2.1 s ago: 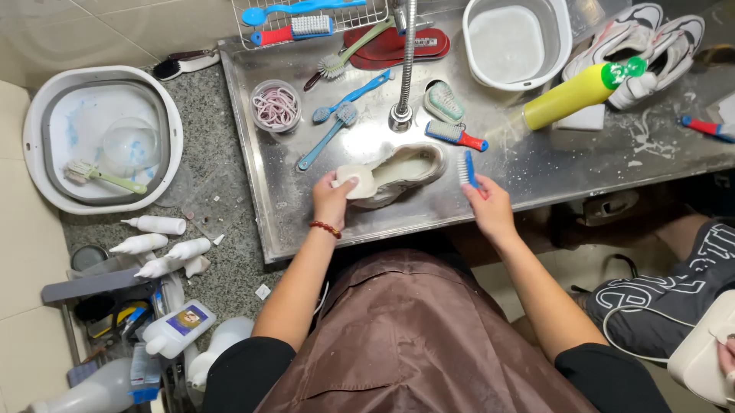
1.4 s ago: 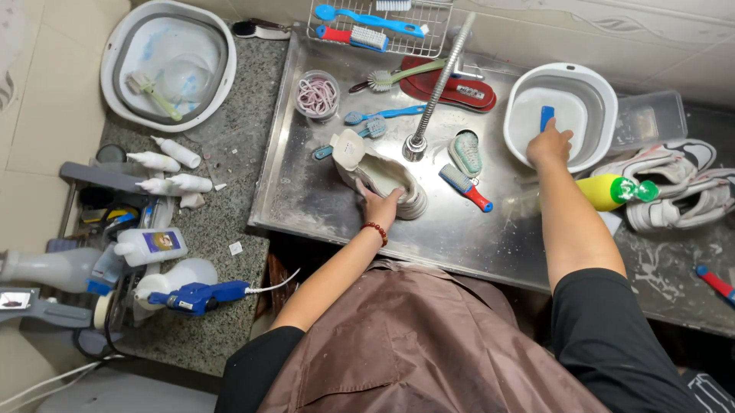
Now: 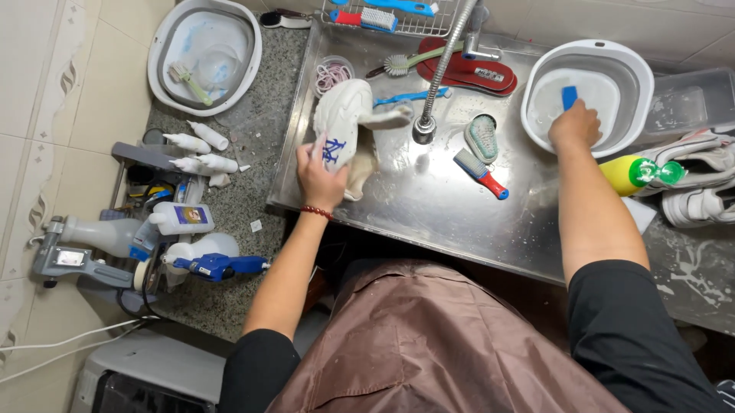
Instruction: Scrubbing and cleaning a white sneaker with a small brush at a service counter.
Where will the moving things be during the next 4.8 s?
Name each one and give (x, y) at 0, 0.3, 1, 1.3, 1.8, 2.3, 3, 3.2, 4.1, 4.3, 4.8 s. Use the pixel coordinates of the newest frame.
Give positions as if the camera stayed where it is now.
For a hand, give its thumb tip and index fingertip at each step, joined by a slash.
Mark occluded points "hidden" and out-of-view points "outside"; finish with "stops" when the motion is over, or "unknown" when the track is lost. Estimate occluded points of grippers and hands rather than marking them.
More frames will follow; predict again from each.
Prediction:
white sneaker with blue logo: (345, 132) (348, 140) (356, 167) (359, 167) (362, 171) (360, 169) (360, 174) (364, 175) (374, 189) stops
slim blue brush with red grip: (570, 100) (575, 77) (362, 199) (357, 202) (350, 206) (344, 209) (357, 202) (361, 200) hidden hidden (420, 221)
left hand: (346, 163)/(325, 131) (349, 180)/(326, 146) (352, 195)/(342, 164) (355, 200)/(351, 159) (353, 203)/(355, 159) (349, 199)/(353, 156) (349, 199)/(355, 158) (358, 206)/(359, 162) (362, 190)/(371, 172) (363, 188)/(372, 170) (362, 182)/(370, 165)
right hand: (569, 116)/(578, 100) (568, 106)/(585, 84) (392, 220)/(391, 205) (368, 207)/(366, 195) (374, 211)/(375, 204) (372, 212)/(371, 201) (363, 215)/(363, 207) (373, 217)/(374, 209) (383, 219)/(379, 215) (382, 222)/(378, 217) (434, 232)/(431, 223)

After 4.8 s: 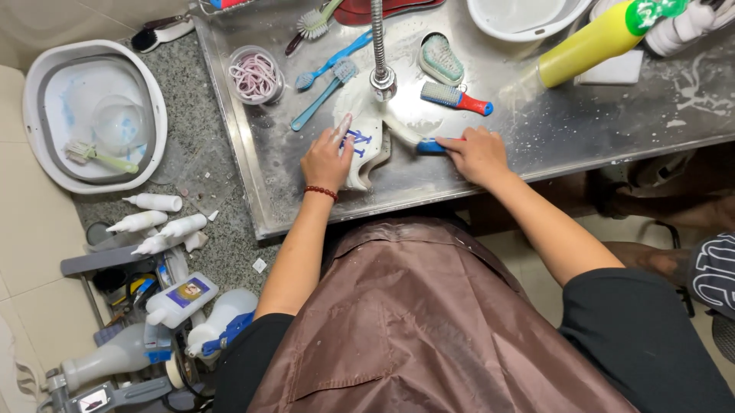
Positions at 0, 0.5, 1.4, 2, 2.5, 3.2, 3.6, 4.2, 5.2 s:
white sneaker with blue logo: (364, 135) (356, 116) (346, 121) (356, 123) (362, 127) stops
slim blue brush with red grip: (435, 147) (437, 188) stops
wide blue brush with red grip: (456, 99) (458, 91) outside (385, 149) (398, 151) (378, 170) (389, 144) (394, 151) hidden
left hand: (351, 140)/(350, 118) (349, 135)/(334, 105) (359, 149)/(324, 115) (367, 153)/(341, 110) (350, 141)/(350, 117) (343, 138)/(345, 114) (343, 138)/(344, 115) (346, 139)/(349, 117) (360, 143)/(357, 114)
right hand: (446, 153)/(438, 146) (477, 104)/(477, 87) outside (392, 159)/(386, 144) (404, 159)/(400, 148) (389, 184)/(380, 172) (396, 157)/(390, 143) (401, 163)/(392, 151) (387, 138)/(381, 134)

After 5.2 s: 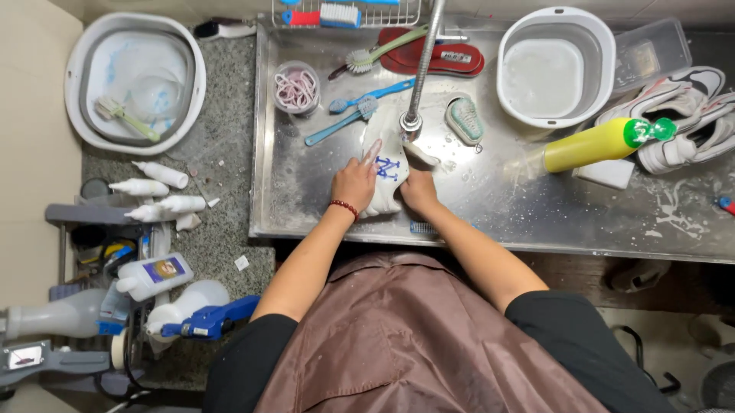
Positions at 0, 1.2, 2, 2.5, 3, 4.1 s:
white sneaker with blue logo: (385, 163) (368, 176) (372, 185) (383, 186) (373, 187) (366, 199)
wide blue brush with red grip: hidden (391, 195) (403, 203) (425, 198) (414, 210) (381, 205)
left hand: (377, 171)/(383, 146) (349, 171)/(349, 168) (357, 169)/(353, 172) (391, 183)/(397, 156) (395, 162)/(388, 146) (394, 161)/(389, 151)
right hand: (401, 175)/(396, 171) (391, 208)/(388, 191) (408, 218)/(404, 202) (427, 211)/(430, 191) (423, 227)/(423, 209) (379, 211)/(381, 190)

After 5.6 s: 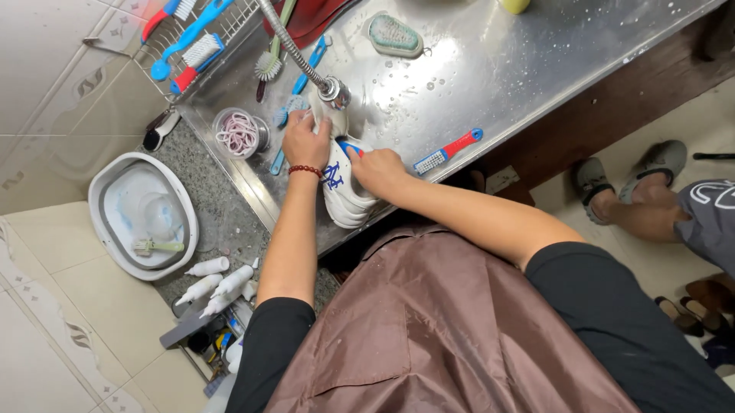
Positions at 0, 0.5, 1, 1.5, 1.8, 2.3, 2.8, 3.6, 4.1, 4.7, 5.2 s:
white sneaker with blue logo: (341, 170) (339, 174) (334, 174) (330, 168) (330, 168) (329, 162) (319, 154) (324, 146) (335, 142) (326, 146) (320, 144)
wide blue brush with red grip: (351, 151) (366, 189) (361, 184) (362, 169) (358, 168) (346, 173) (335, 177) (327, 186) (340, 178) (339, 170) (333, 169)
left hand: (327, 118)/(319, 117) (328, 120)/(318, 113) (325, 117)/(318, 108) (327, 121)/(319, 112) (326, 124)/(320, 115) (337, 207)/(330, 213) (306, 178)/(314, 185) (306, 175)/(320, 170) (313, 169)/(329, 164) (309, 171)/(322, 164) (306, 169)/(326, 170)
right hand: (361, 166)/(351, 145) (375, 195)/(363, 188) (372, 186)/(361, 178) (375, 173)/(366, 163) (374, 171)/(362, 164) (363, 167)/(355, 155) (338, 173)/(361, 179) (334, 191)/(330, 181) (342, 177)/(351, 187) (345, 177)/(345, 166) (345, 175)/(336, 161)

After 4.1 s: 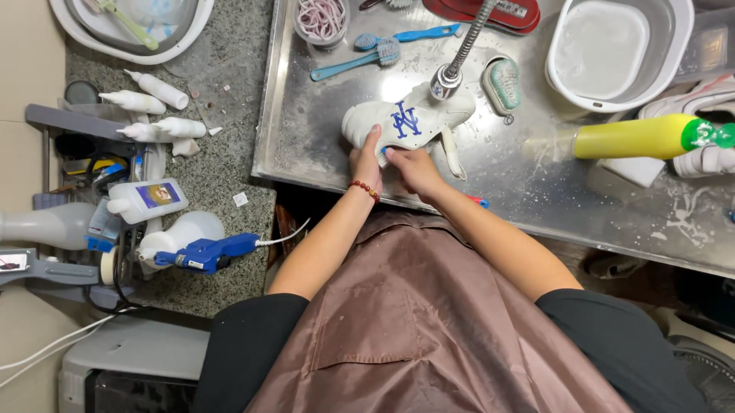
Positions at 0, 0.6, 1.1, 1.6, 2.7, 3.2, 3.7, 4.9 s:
white sneaker with blue logo: (408, 120) (398, 116) (395, 110) (398, 111) (385, 118) (396, 122) (399, 97) (414, 99)
wide blue brush with red grip: (386, 151) (397, 147) (401, 145) (387, 150) (623, 28) (657, 2) (634, 31) (617, 74)
left hand: (374, 125)/(382, 130) (368, 122)/(375, 124) (367, 118)/(376, 133) (371, 121)/(377, 127) (346, 134)/(371, 151) (385, 122)/(363, 94) (399, 119)/(389, 108) (397, 77)/(394, 34)
right hand: (389, 153)/(386, 165) (399, 157)/(405, 148) (408, 159)/(409, 140) (389, 168)/(387, 146) (631, 31)/(626, 39) (644, 25)/(666, 8) (622, 56)/(637, 41) (606, 99)/(630, 79)

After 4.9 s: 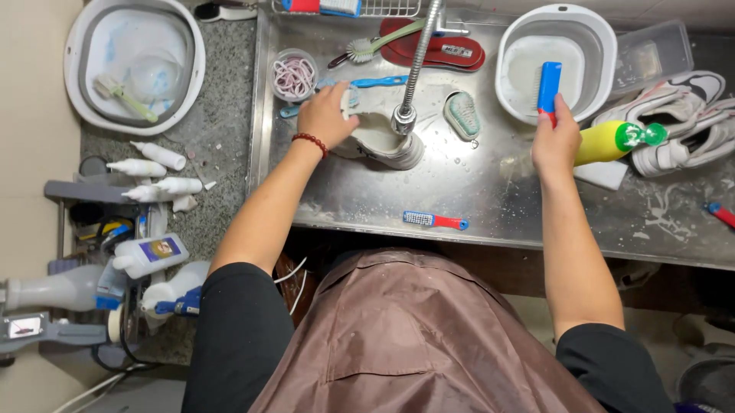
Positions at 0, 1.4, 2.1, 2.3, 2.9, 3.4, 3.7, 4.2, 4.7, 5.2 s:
white sneaker with blue logo: (373, 135) (377, 184) (383, 191) (382, 191) (384, 193) (370, 187) (367, 185) (369, 184) (363, 174) (357, 180)
wide blue brush with red grip: (549, 92) (385, 207) (396, 200) (388, 211) (386, 216) (396, 204) (395, 204) (376, 214) (415, 201) (385, 196)
left hand: (354, 119)/(347, 85) (357, 213)/(379, 168) (361, 218)/(384, 174) (357, 218)/(383, 175) (368, 225)/(385, 178) (365, 172)/(366, 163) (365, 171)/(365, 163) (364, 167)/(363, 160) (355, 161)/(353, 156) (353, 165)/(351, 162)
right hand: (544, 114)/(562, 95) (383, 207)/(388, 200) (393, 208)/(393, 198) (386, 212)/(387, 207) (379, 220)/(377, 209) (385, 216)/(385, 202) (382, 219)/(382, 207) (377, 225)/(380, 214) (416, 222)/(421, 200) (384, 204)/(389, 192)

